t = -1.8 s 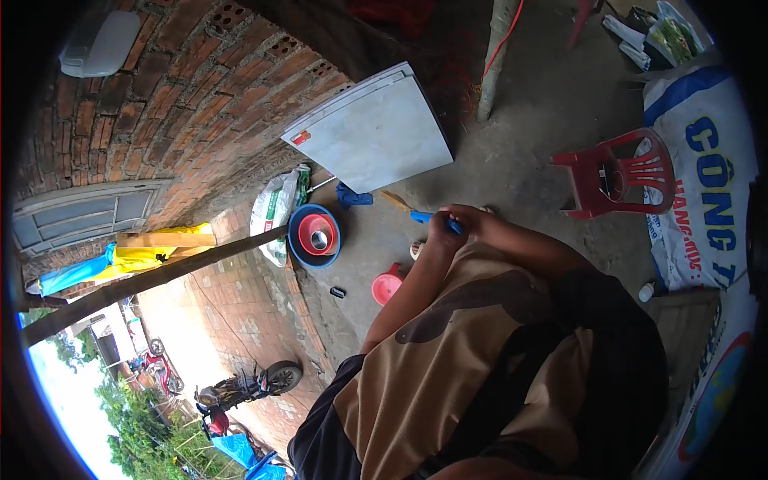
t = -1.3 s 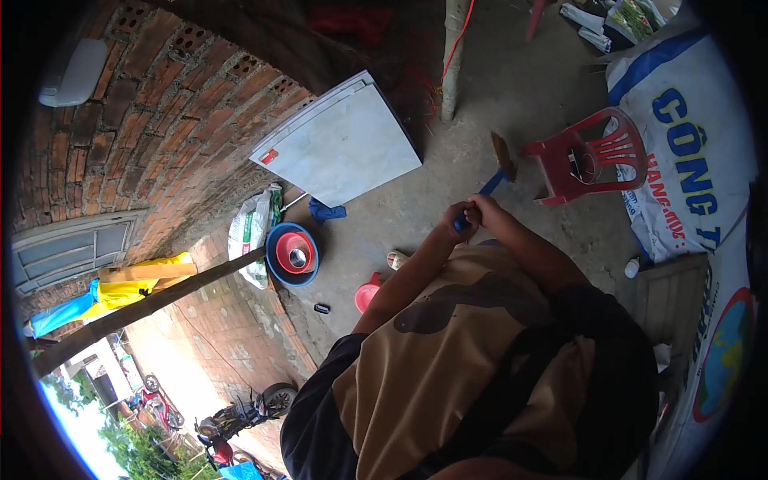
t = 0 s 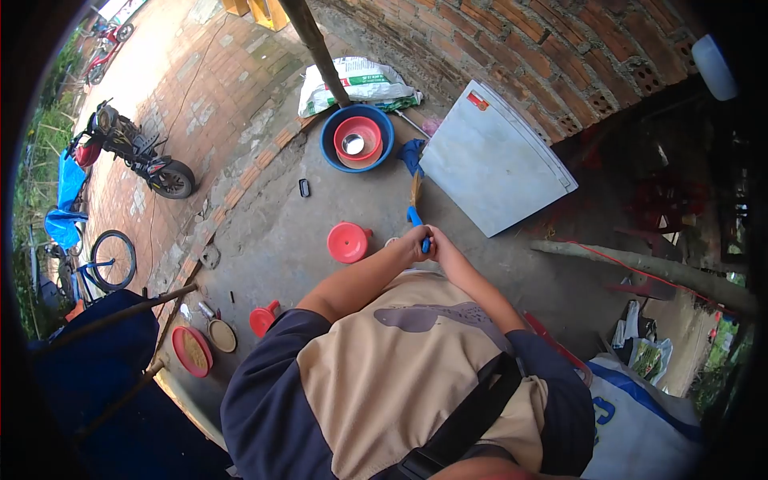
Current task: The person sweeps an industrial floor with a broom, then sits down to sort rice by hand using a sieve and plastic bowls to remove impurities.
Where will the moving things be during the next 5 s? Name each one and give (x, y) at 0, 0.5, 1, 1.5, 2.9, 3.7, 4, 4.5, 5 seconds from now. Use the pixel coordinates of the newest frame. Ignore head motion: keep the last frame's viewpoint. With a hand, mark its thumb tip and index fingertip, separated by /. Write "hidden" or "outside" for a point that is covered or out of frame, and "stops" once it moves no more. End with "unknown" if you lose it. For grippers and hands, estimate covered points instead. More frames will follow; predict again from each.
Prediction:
straw broom with blue handle: (414, 217) (355, 207) (411, 175) (379, 209) (374, 196) (373, 220) (447, 220) (412, 244) (525, 317)
left hand: (432, 234)/(431, 235) (370, 225)/(370, 230) (434, 178)/(437, 181) (402, 221)/(405, 225) (406, 178)/(408, 181) (402, 224)/(400, 227) (440, 235)/(433, 236) (429, 255)/(426, 259) (515, 329)/(513, 330)
right hand: (434, 242)/(434, 250) (356, 220)/(361, 229) (421, 179)/(423, 184) (385, 225)/(390, 237) (391, 182)/(391, 185) (392, 223)/(395, 228) (431, 228)/(430, 234) (412, 245)/(416, 252) (505, 314)/(503, 318)

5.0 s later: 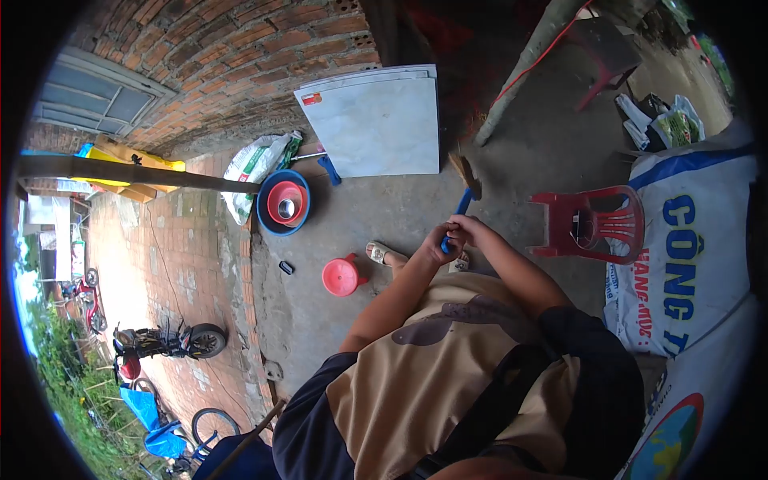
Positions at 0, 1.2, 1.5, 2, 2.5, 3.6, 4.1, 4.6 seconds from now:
straw broom with blue handle: (463, 204) (493, 215) (416, 213) (300, 215) (278, 241) (291, 195) (259, 272) (211, 347)
left hand: (457, 223)/(454, 226) (471, 225)/(468, 225) (421, 218)/(420, 219) (305, 222)/(305, 226) (291, 228)/(292, 230) (297, 195)/(300, 198) (233, 291)/(237, 274) (193, 348)/(195, 349)
right hand: (450, 219)/(451, 223) (466, 218)/(455, 225) (411, 220)/(409, 224) (304, 222)/(305, 225) (295, 222)/(296, 229) (303, 205)/(307, 208) (266, 270)/(271, 275) (218, 346)/(225, 352)

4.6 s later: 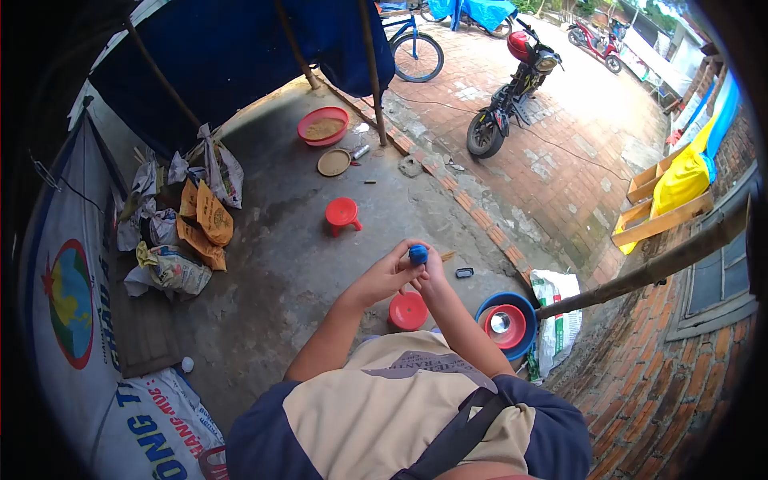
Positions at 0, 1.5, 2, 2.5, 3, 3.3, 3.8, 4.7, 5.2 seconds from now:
straw broom with blue handle: (419, 256) (374, 134) (336, 138) (305, 134) (265, 175) (228, 237) (232, 181) (206, 196) (195, 187)
left hand: (421, 264)/(426, 249) (374, 138)/(375, 141) (342, 142)/(343, 141) (315, 138)/(314, 139) (276, 180)/(276, 180) (251, 215)/(247, 231) (241, 190)/(244, 188) (211, 200)/(212, 200) (195, 187)/(196, 186)
right hand: (423, 243)/(409, 248) (372, 149)/(373, 149) (348, 143)/(345, 148) (320, 142)/(320, 142) (269, 167)/(276, 175) (246, 186)/(254, 194) (231, 183)/(237, 188) (213, 190)/(212, 191) (201, 199)/(200, 199)

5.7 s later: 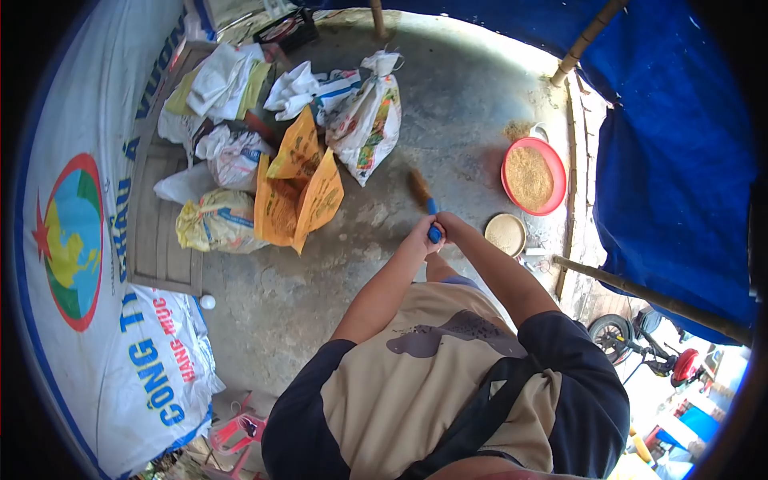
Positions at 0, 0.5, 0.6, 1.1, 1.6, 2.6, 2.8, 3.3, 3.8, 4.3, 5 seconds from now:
straw broom with blue handle: (432, 208) (485, 161) (489, 172) (465, 55) (436, 28) outside outside outside (530, 13) (513, 4) (530, 12)
left hand: (435, 215)/(436, 218) (473, 185)/(470, 188) (474, 177)/(470, 179) (458, 76)/(458, 76) (460, 34)/(459, 34) outside outside outside (512, 5)/(512, 7) (507, 10)/(507, 12) (515, 6)/(514, 7)
right hand: (427, 221)/(425, 223) (463, 179)/(459, 183) (461, 173)/(457, 173) (456, 58)/(454, 59) (445, 45)/(447, 44) outside outside outside (517, 6)/(505, 2) (507, 11)/(505, 8) (515, 8)/(512, 6)

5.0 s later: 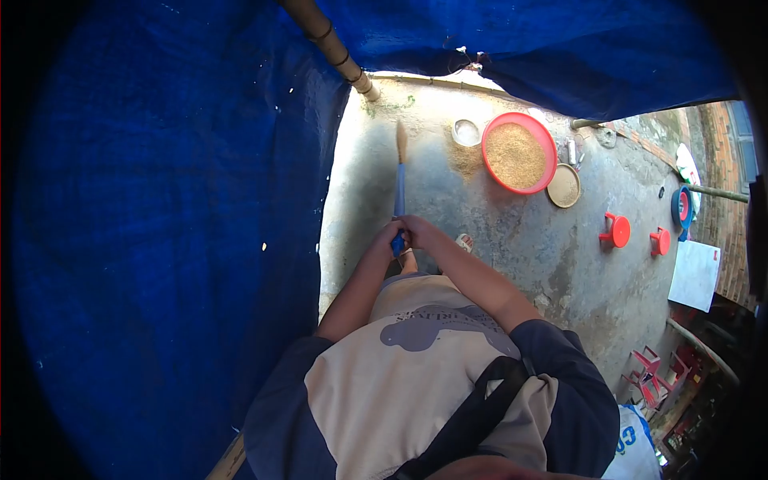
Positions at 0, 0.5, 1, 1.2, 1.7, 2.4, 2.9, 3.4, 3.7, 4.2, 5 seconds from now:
straw broom with blue handle: (400, 190) (461, 204) (391, 207) (409, 213) (438, 220) (462, 213) (427, 185) (422, 177) (437, 167) (452, 168) (438, 169)
left hand: (408, 224)/(406, 224) (448, 225)/(447, 225) (413, 237)/(412, 236) (440, 236)/(440, 235) (417, 253)/(417, 250) (428, 225)/(428, 223) (413, 177)/(417, 181) (402, 162)/(400, 163) (415, 157)/(411, 161) (451, 161)/(438, 161) (430, 171)/(423, 154)
right hand: (395, 215)/(396, 222) (439, 219)/(439, 222) (397, 229)/(402, 235) (423, 228)/(426, 233) (408, 237)/(406, 243) (465, 237)/(466, 240) (453, 211)/(446, 205) (451, 184)/(439, 180) (474, 170)/(463, 166) (459, 167)/(456, 156) (448, 173)/(450, 169)

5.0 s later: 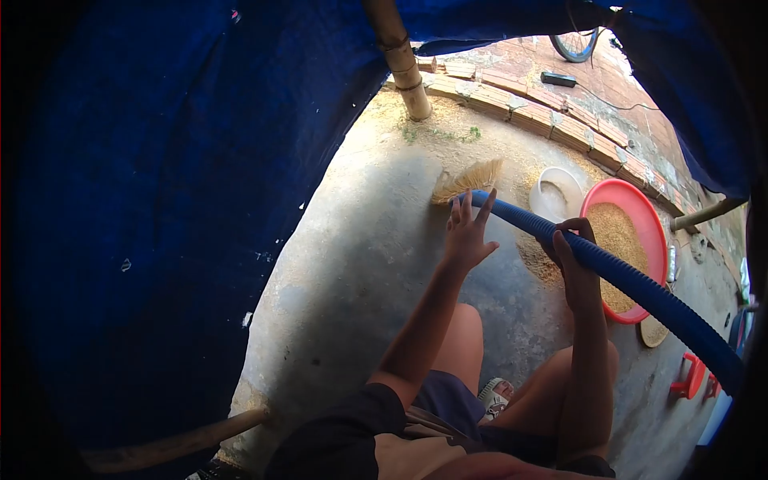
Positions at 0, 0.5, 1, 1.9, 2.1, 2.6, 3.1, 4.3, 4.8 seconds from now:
straw broom with blue handle: (528, 222) (468, 242) (545, 238) (554, 245) (542, 228) (519, 232) (503, 230) (628, 258) (607, 267)
left hand: (492, 239)/(489, 191) (436, 225)/(429, 222) (529, 241)/(528, 233) (544, 256)/(544, 240) (525, 232)/(528, 222) (516, 232)/(514, 228) (491, 232)/(493, 227) (591, 271)/(588, 255) (535, 268)/(536, 253)
right hand: (556, 235)/(560, 228) (510, 261)/(511, 241) (585, 214)/(583, 205) (563, 225)/(567, 229) (559, 219)/(564, 213) (523, 229)/(531, 221) (519, 225)/(521, 221) (672, 277)/(677, 272) (695, 295)/(677, 286)

